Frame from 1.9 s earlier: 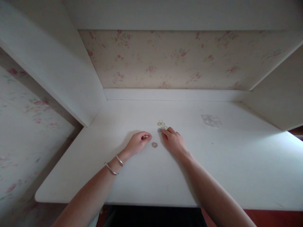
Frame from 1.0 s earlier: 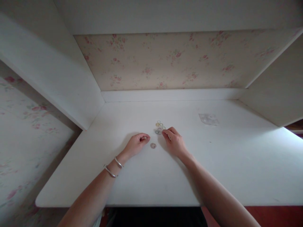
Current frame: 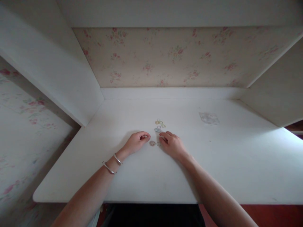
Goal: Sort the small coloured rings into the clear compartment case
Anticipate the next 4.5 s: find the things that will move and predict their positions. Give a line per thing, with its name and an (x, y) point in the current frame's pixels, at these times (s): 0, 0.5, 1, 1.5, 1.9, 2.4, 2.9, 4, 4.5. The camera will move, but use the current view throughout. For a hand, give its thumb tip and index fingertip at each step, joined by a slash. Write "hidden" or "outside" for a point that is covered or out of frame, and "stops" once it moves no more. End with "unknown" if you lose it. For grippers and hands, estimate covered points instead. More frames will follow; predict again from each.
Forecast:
small blue ring: (157, 131) (158, 131) (158, 141) (158, 144) (157, 143) (158, 143) (158, 143) hidden hidden
small blue ring: hidden hidden (159, 133) (159, 133) (159, 133) (159, 133) (160, 133) (159, 141) (159, 142)
left hand: (150, 137)/(151, 137) (150, 138)/(151, 138) (150, 138)/(151, 138) (150, 138)/(151, 139) (150, 138)/(151, 139) (151, 137)/(152, 138) (160, 134)/(160, 137) (158, 141)/(157, 145) (146, 133)/(146, 134)
right hand: (162, 138)/(159, 136) (162, 134)/(160, 135) (161, 142)/(159, 145) (162, 145)/(160, 147) (162, 146)/(158, 147) (165, 140)/(163, 140) (168, 136)/(167, 137) (168, 137)/(166, 138) (166, 138)/(163, 138)

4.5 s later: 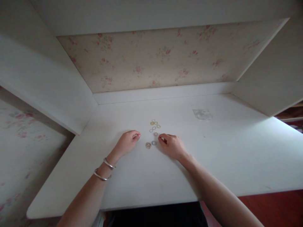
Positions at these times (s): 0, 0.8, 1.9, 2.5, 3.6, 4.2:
small blue ring: (151, 131) (150, 132) (151, 143) (152, 144) (152, 145) hidden
small purple ring: (156, 134) (156, 134) (156, 134) (156, 134) hidden (153, 142)
left hand: (140, 135)/(141, 136) (140, 138)/(143, 139) (149, 145)/(150, 143) (148, 143)/(148, 145) (145, 139)/(147, 141) (145, 140)/(147, 141)
right hand: (161, 138)/(159, 139) (152, 133)/(152, 135) (156, 145)/(153, 146) (157, 143)/(154, 145) (157, 142)/(154, 144) (157, 142)/(153, 142)

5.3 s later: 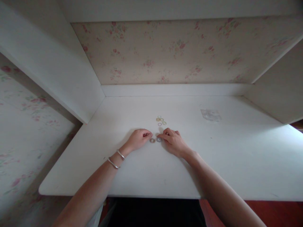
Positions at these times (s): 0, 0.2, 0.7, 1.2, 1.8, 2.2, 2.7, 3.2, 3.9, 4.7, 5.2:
small purple ring: (160, 124) (160, 124) (159, 125) (160, 127) (159, 138) (159, 141) hidden hidden hidden hidden hidden
small yellow ring: (164, 123) (164, 123) (164, 123) (164, 123) (164, 123) (164, 123) (164, 123) (164, 124) (163, 126) (165, 133) (164, 140)
left hand: (152, 135)/(153, 137) (152, 134)/(153, 137) (159, 126)/(160, 124) (159, 129)/(160, 131) (160, 140)/(159, 142) (158, 136)/(158, 138) (148, 131)/(149, 131) stops
right hand: (166, 139)/(157, 137) (166, 139)/(157, 138) (167, 137)/(159, 134) (169, 134)/(163, 131) (166, 135)/(162, 134) (166, 135)/(162, 134) (170, 125)/(168, 125) (166, 127)/(164, 124) (165, 127)/(164, 127) (168, 133)/(166, 134) (167, 141)/(165, 142)

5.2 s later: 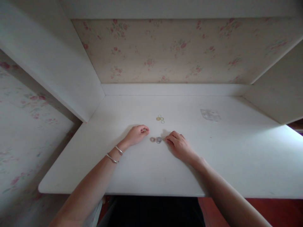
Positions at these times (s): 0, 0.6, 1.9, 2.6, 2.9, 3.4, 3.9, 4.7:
left hand: (149, 132)/(149, 132) (150, 127)/(150, 127) (154, 119)/(157, 118) (159, 119)/(158, 119) (158, 119)/(159, 119) (157, 120)/(158, 121) stops
right hand: (167, 140)/(165, 141) (172, 136)/(169, 137) (169, 140)/(167, 140) (169, 139)/(167, 140) (169, 140)/(166, 141) (170, 139)/(167, 139) (171, 137)/(168, 136) (172, 136)/(169, 134)

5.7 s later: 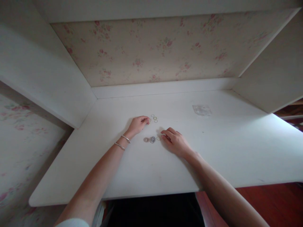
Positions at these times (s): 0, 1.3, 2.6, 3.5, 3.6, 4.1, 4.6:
small yellow ring: (150, 120) (159, 136) (158, 139) stops
left hand: (149, 119)/(150, 120) (158, 135)/(158, 139) (144, 125)/(145, 124) stops
right hand: (164, 136)/(161, 134) (164, 134)/(162, 136) (161, 140)/(159, 142) (161, 141)/(159, 143) (161, 141)/(159, 143) (164, 143)/(163, 146) (162, 141)/(161, 144)

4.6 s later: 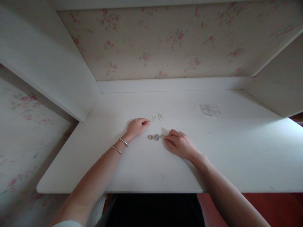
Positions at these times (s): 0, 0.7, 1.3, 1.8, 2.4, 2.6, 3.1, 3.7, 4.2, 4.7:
small yellow ring: (160, 115) (160, 115) (160, 116) (160, 115) (162, 132) (161, 136) stops
right hand: (167, 140)/(165, 142) (167, 126)/(165, 128) (162, 117)/(160, 117) (162, 115)/(162, 116) (165, 132)/(163, 133) (165, 137)/(163, 138) (165, 137)/(162, 138) (166, 137)/(163, 138) (166, 136)/(164, 137) (168, 134)/(165, 135)

